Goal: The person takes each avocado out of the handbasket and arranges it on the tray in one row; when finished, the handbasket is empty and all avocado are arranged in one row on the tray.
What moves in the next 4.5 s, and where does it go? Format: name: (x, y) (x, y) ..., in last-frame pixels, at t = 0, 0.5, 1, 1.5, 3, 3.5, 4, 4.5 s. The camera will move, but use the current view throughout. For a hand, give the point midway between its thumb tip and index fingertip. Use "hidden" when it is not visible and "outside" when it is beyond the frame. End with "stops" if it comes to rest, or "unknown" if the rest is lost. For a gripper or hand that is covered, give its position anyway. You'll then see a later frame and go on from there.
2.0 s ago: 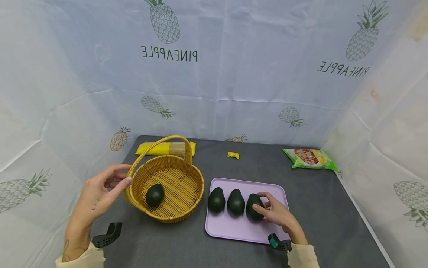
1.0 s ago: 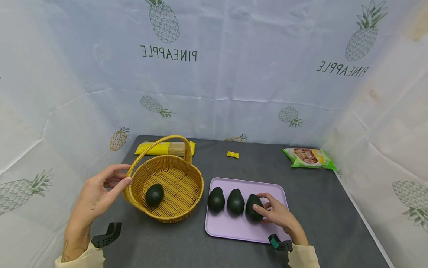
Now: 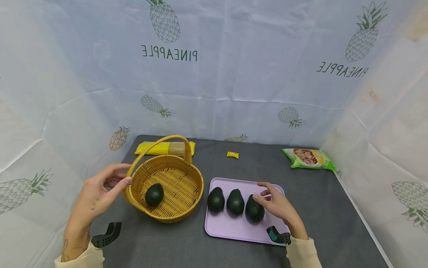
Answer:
right hand: (256, 193) (238, 179) (212, 174) (190, 173) (160, 181) (154, 183) (147, 186) (145, 193)

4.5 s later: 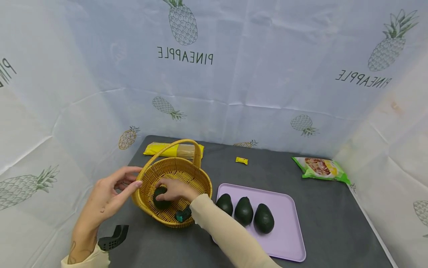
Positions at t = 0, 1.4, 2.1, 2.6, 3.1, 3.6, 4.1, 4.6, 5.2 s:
dark green avocado: (162, 198) (173, 197) (186, 192) (196, 189) (208, 187) (227, 186) (245, 189) (270, 192) (282, 207)
right hand: (153, 196) (164, 195) (178, 188) (188, 184) (201, 181) (222, 180) (242, 183) (267, 185) (280, 200)

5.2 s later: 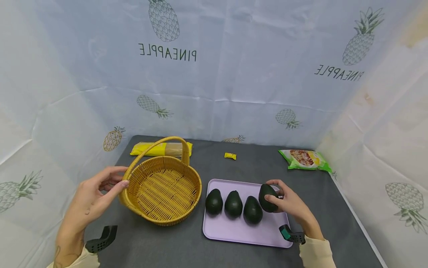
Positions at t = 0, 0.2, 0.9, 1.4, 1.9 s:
dark green avocado: (269, 198) (268, 202) (269, 211) stops
right hand: (266, 192) (266, 197) (267, 207) (267, 208) (271, 206)

